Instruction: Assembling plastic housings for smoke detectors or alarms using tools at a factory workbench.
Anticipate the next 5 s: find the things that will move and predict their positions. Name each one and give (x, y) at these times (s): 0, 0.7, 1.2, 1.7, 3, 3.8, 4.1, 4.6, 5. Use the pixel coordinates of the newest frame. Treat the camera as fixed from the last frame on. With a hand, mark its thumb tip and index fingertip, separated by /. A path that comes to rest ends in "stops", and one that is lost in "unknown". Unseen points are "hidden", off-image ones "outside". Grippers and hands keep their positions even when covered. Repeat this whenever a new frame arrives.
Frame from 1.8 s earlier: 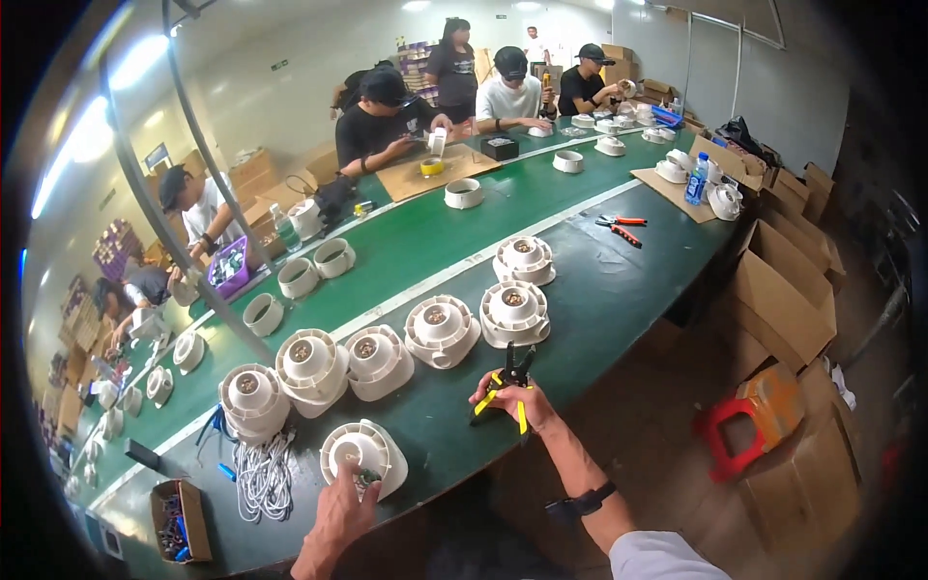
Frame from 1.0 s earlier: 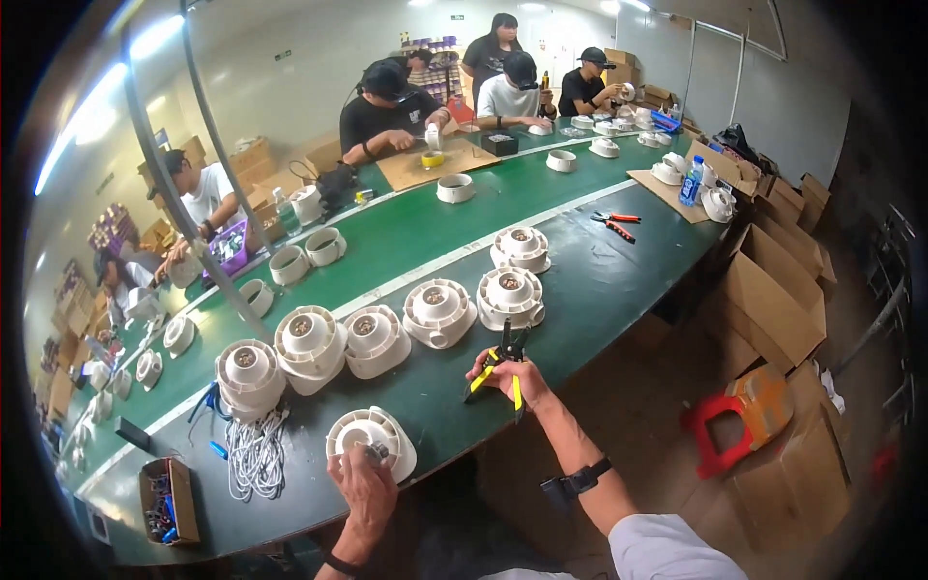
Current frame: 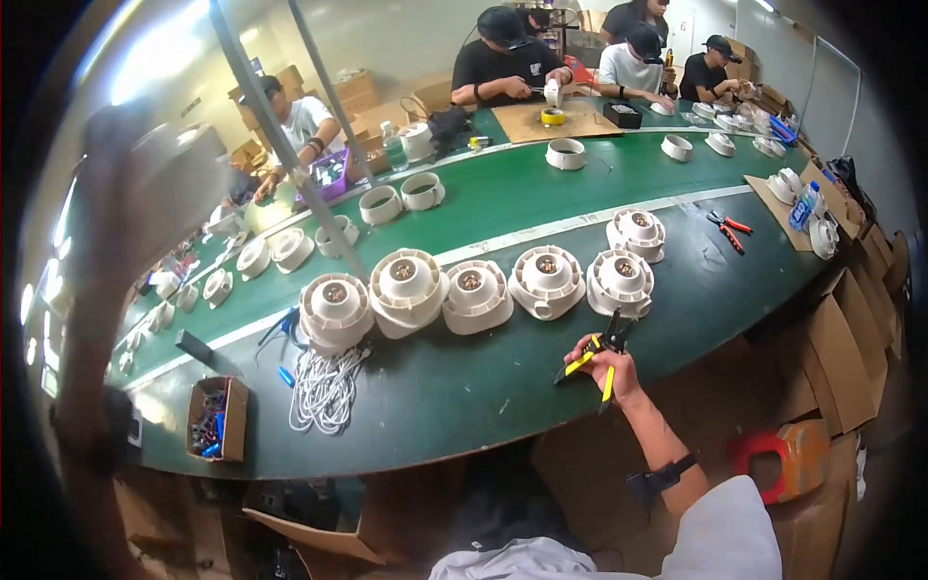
yellow-and-black pliers: (606, 345) (614, 355) (618, 352) (613, 351) (727, 307) (711, 312) (716, 301) (644, 317) (526, 341)
white round plastic housing: (177, 177) (464, 194) (420, 235) stops
white round plastic housing: (635, 233) (635, 233) (635, 233) (635, 233) (652, 240) (635, 206) (590, 196) (427, 409) (409, 391)
left hand: (167, 239)/(150, 211) (483, 171)/(472, 174) (443, 181)/(438, 179) (428, 207)/(424, 203) (627, 233)/(616, 240) (615, 201)/(606, 206) (565, 185)/(569, 190) (400, 379)/(415, 383) (410, 381)/(413, 362)
right hand: (602, 359)/(586, 346) (600, 368)/(587, 352) (604, 368)/(590, 352) (604, 363)/(582, 352) (715, 304)/(718, 328) (702, 306)/(700, 326) (707, 303)/(702, 320) (634, 318)/(639, 316) (525, 354)/(537, 331)

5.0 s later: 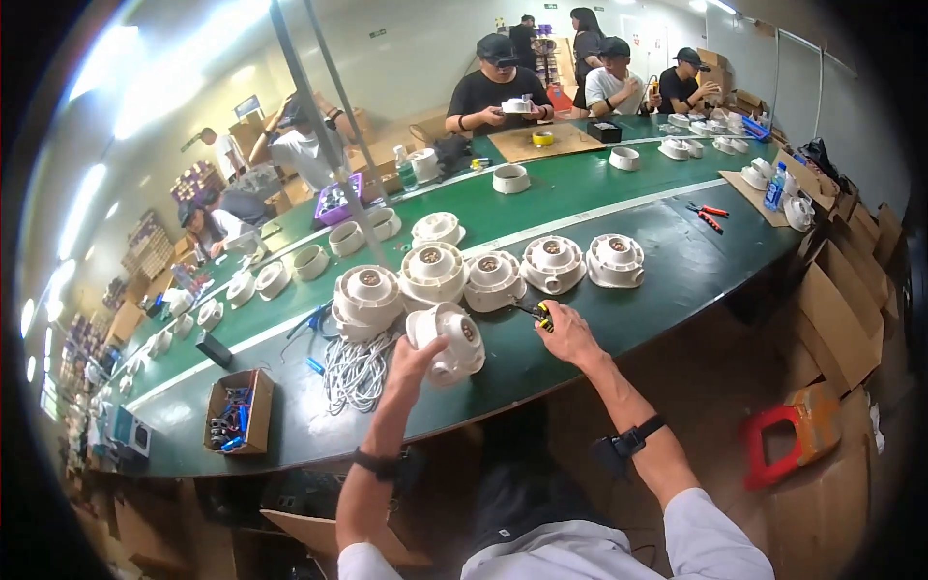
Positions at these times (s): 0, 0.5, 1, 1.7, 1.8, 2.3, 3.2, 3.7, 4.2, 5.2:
yellow-and-black pliers: (539, 313) (508, 327) (496, 334) (490, 334) (483, 335) (482, 329) (492, 330) (484, 337) (491, 340) (478, 341)
white round plastic housing: (445, 344) (459, 326) (464, 323) (475, 329) (474, 332) (472, 338) (460, 333) (466, 336) (480, 333) (460, 332)
left hand: (444, 339)/(444, 329) (443, 331)/(436, 315) (450, 327)/(432, 312) (456, 325)/(441, 318) (459, 318)/(437, 307) (453, 294)/(440, 299) (404, 306)/(406, 304) (406, 305)/(416, 306) (428, 292)/(431, 317) (451, 283)/(446, 283)
right hand: (540, 324)/(548, 305) (510, 343)/(524, 313) (508, 355)/(516, 317) (501, 342)/(504, 327) (499, 340)/(502, 327) (498, 335)/(503, 324) (502, 345)/(505, 325) (500, 346)/(508, 320) (505, 344)/(515, 321) (494, 346)/(501, 335)

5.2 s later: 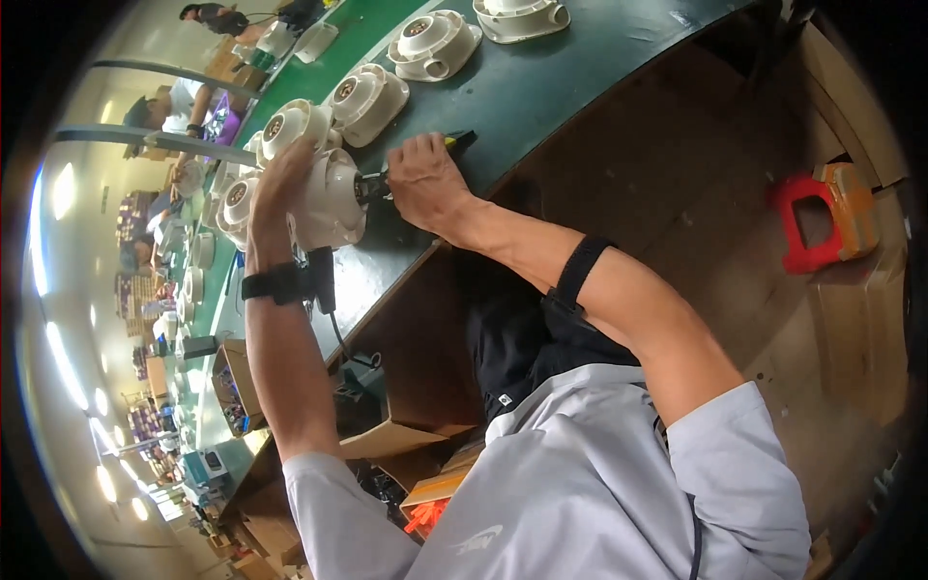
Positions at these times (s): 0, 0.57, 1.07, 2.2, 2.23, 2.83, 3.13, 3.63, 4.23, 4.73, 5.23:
yellow-and-black pliers: (381, 184) (393, 183) (400, 177) (403, 178) (402, 181) (402, 184) (395, 187) (403, 179) stops
white round plastic housing: (328, 199) (337, 190) (340, 187) (344, 188) (343, 195) (339, 197) (337, 204) (337, 191) (337, 193) (338, 193) (345, 193)
left hand: (313, 142)/(320, 141) (317, 177)/(314, 189) (320, 183)/(312, 189) (315, 182)/(322, 198) (315, 174)/(320, 197) (301, 204)/(316, 208) (309, 144)/(319, 161) (336, 177)/(307, 171) (326, 202)/(320, 204) (326, 193)/(317, 189) (321, 132)/(314, 161)
right hand: (404, 180)/(408, 162) (413, 181)/(414, 159) (421, 176)/(421, 157) (419, 177)/(419, 159) (419, 178)/(419, 159) (427, 183)/(420, 167) (417, 182)/(413, 170) (424, 178)/(424, 160) (428, 179)/(421, 163) (429, 176)/(422, 161) (420, 175)/(423, 157)

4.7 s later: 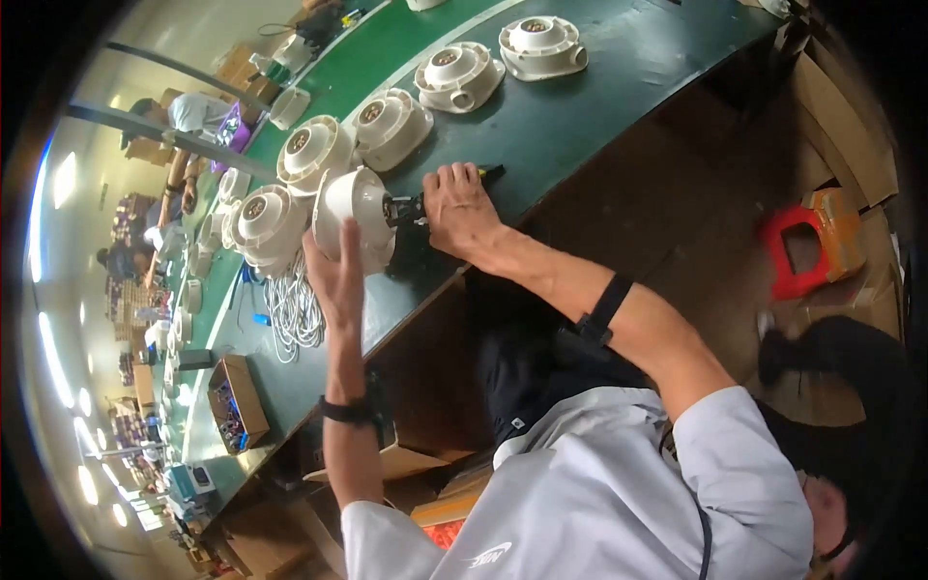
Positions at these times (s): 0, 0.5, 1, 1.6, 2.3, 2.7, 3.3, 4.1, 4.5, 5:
yellow-and-black pliers: (416, 209) (417, 207) (405, 212) (416, 208) (426, 207) (424, 213) (433, 224) (455, 202) (471, 232) (498, 234)
white round plastic housing: (355, 219) (356, 220) (346, 236) (351, 238) (353, 231) (357, 232) (362, 235) (388, 216) (398, 226) (417, 219)
left hand: (345, 218)/(332, 214) (337, 157)/(326, 186) (297, 232)/(330, 230) (292, 253)/(329, 235) (308, 213)/(338, 231) (318, 205)/(342, 223) (310, 220)/(342, 234) (337, 188)/(362, 207) (342, 202)/(368, 214) (385, 213)/(389, 229)
right hand: (441, 207)/(436, 193) (434, 206)/(437, 189) (431, 222)/(430, 193) (435, 217)/(422, 184) (455, 215)/(432, 180) (448, 210)/(439, 190) (463, 235)/(482, 238) (479, 185)/(485, 166) (503, 245)/(509, 235) (520, 255)/(530, 255)

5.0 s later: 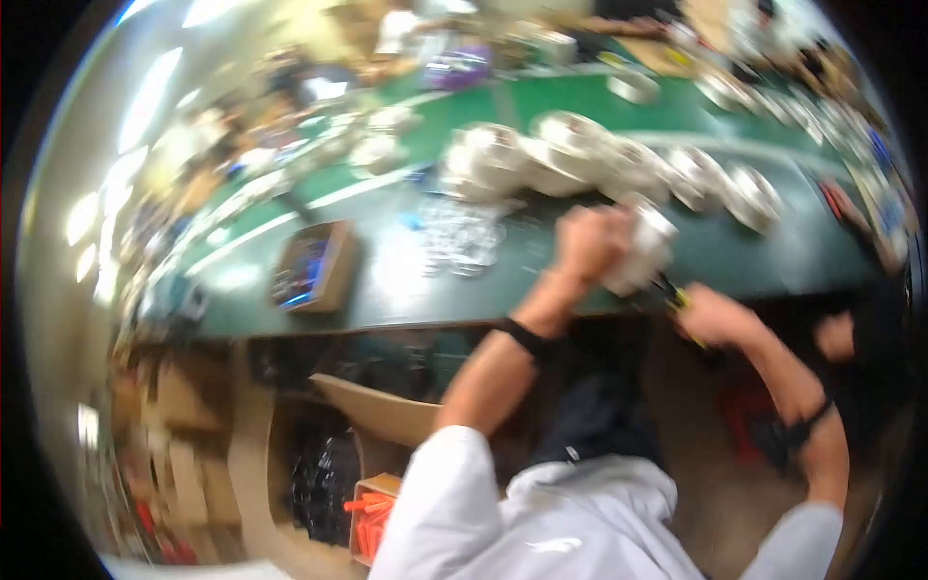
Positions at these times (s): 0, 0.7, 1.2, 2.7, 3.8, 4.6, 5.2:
yellow-and-black pliers: (676, 297) (672, 284) (685, 300) (686, 226) (705, 236) (649, 243) (639, 242)
white round plastic housing: (635, 244) (637, 239) (654, 251) (601, 231) (612, 241) (610, 212) (610, 216)
left hand: (618, 221)/(608, 233) (630, 194)/(619, 218) (650, 204)/(631, 224) (574, 191)/(589, 202) (584, 217)/(596, 218) (622, 236)/(598, 216) (628, 221)/(599, 207)
right hand: (681, 321)/(684, 327) (691, 297)/(698, 298) (702, 330)/(699, 336) (693, 242)/(694, 235) (697, 241)/(704, 234) (653, 271)/(672, 233) (650, 262)/(658, 240)

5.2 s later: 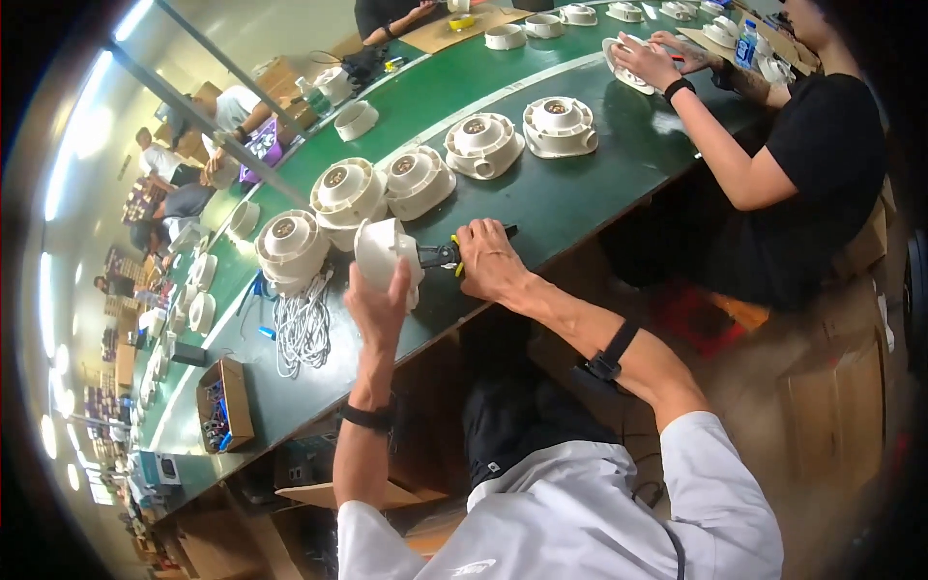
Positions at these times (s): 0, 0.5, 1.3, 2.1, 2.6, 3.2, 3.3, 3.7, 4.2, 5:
left hand: (405, 258)/(378, 258) (387, 239)/(366, 244) (404, 253)/(362, 244) (409, 270)/(380, 269) (392, 208)/(382, 222) (390, 189)/(376, 212) (387, 206)/(377, 218) (389, 239)/(379, 232) (513, 363)/(537, 359) (586, 362)/(595, 359)
right hand: (471, 265)/(466, 242) (470, 259)/(468, 240) (474, 263)/(473, 241) (475, 263)/(475, 240) (475, 257)/(478, 239) (467, 258)/(470, 240) (471, 258)/(475, 237) (467, 262)/(471, 234) (472, 260)/(475, 231) (467, 203)/(475, 193)

